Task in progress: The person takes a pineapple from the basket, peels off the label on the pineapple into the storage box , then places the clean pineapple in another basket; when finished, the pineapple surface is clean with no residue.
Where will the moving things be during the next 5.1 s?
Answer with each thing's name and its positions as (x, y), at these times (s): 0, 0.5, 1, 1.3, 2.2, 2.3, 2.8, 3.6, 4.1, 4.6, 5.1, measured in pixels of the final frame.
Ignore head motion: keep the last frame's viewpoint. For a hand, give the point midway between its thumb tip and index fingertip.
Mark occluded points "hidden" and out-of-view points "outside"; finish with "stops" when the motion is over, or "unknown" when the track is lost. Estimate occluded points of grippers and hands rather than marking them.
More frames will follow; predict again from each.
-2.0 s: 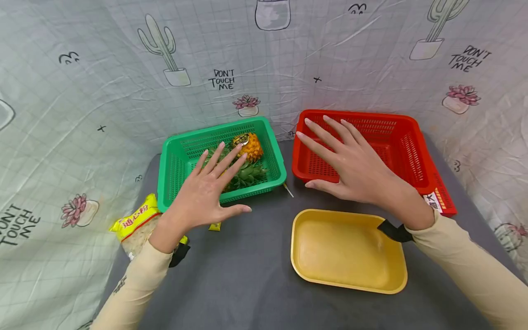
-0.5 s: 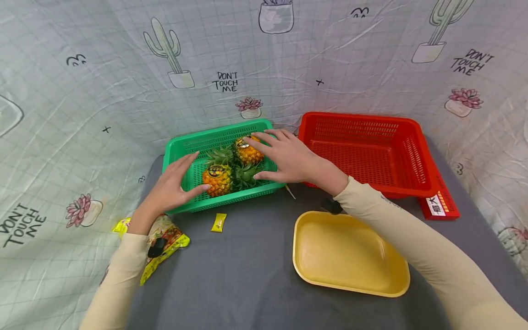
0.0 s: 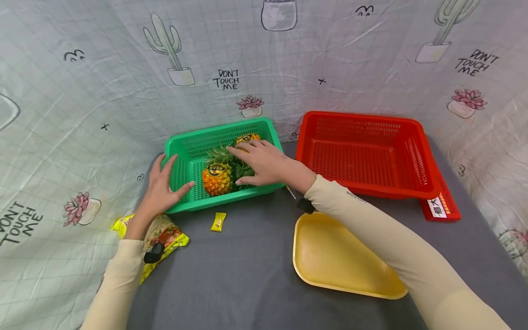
left hand: (182, 168) (166, 170) stops
right hand: (229, 166) (221, 169) (217, 176) (215, 177) (217, 179) (216, 179) (219, 179) (217, 170) (217, 169) (218, 173) (221, 177)

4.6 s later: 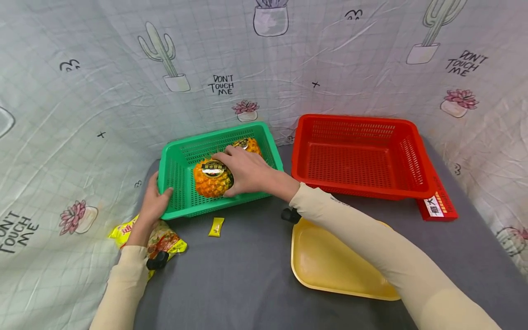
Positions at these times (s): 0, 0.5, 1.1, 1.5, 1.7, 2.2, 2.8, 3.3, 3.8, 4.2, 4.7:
small orange pineapple with green crown: (216, 178) (218, 182) (215, 186) (213, 186) (212, 191) (207, 204) (209, 223) (209, 235) (214, 242) (218, 246) (222, 251)
round black and gold label: (212, 169) (215, 173) (212, 178) (209, 178) (207, 183) (202, 194) (204, 214) (204, 225) (208, 231) (213, 237) (216, 240)
right hand: (214, 177) (217, 182) (215, 184) (213, 184) (211, 189) (207, 201) (209, 221) (209, 232) (214, 238) (218, 243) (222, 247)

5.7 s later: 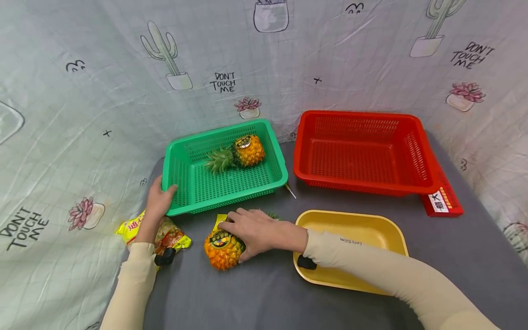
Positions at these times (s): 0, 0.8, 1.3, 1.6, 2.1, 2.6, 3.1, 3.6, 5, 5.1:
round black and gold label: (219, 238) (219, 238) (219, 238) (219, 238) (219, 238) (219, 238) (219, 238) (218, 238) (249, 231) (256, 229)
left hand: (168, 178) (154, 168) (185, 186) (206, 201) (219, 222) (225, 241) stops
right hand: (226, 245) (225, 245) (226, 245) (226, 246) (226, 246) (226, 244) (221, 243) (217, 236) (248, 226) (255, 225)

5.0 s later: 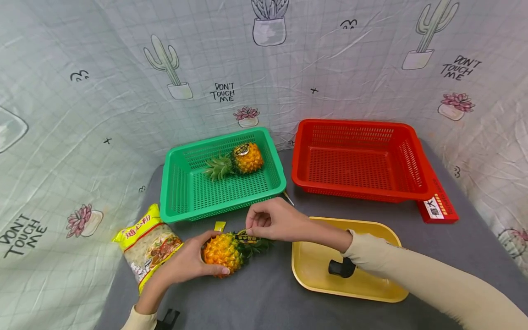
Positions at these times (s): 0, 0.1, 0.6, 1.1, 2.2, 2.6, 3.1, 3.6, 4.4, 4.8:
round black and gold label: (248, 237) (254, 235) (284, 235) (306, 246) (313, 257) (313, 258) (312, 258) (313, 258) hidden hidden
right hand: (247, 233) (254, 232) (285, 231) (306, 240) (314, 248) (314, 249) (313, 250) (294, 245) (233, 246) (228, 249)

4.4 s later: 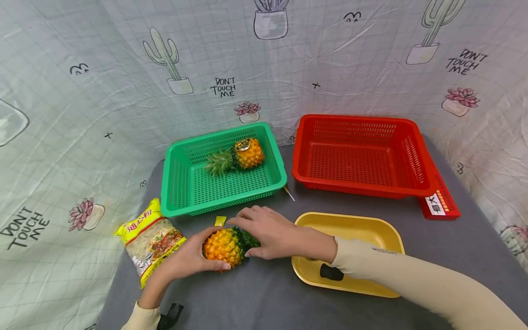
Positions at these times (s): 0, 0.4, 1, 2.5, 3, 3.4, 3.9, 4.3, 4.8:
left hand: (224, 245) (225, 245) (226, 246) (210, 241) (184, 200) (158, 177) (170, 187) stops
right hand: (233, 241) (228, 244) (222, 248) stops

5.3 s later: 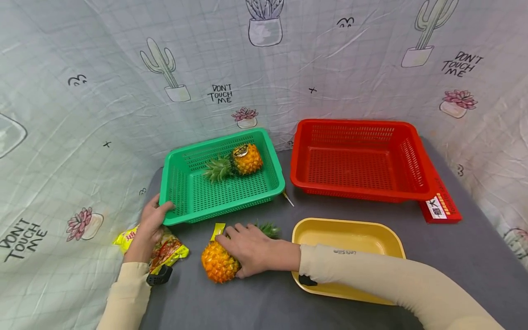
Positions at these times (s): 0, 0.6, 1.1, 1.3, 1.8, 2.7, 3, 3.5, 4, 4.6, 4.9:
small orange pineapple with green crown: (223, 260) (222, 260) (223, 252) (224, 251) (228, 243) (237, 229) (245, 222) (256, 206) (270, 190) (284, 175) (291, 167)
right hand: (223, 260) (224, 258) (223, 250) (224, 249) (228, 241) (238, 228) (245, 220) (257, 205) (272, 189) (284, 175) (292, 169)

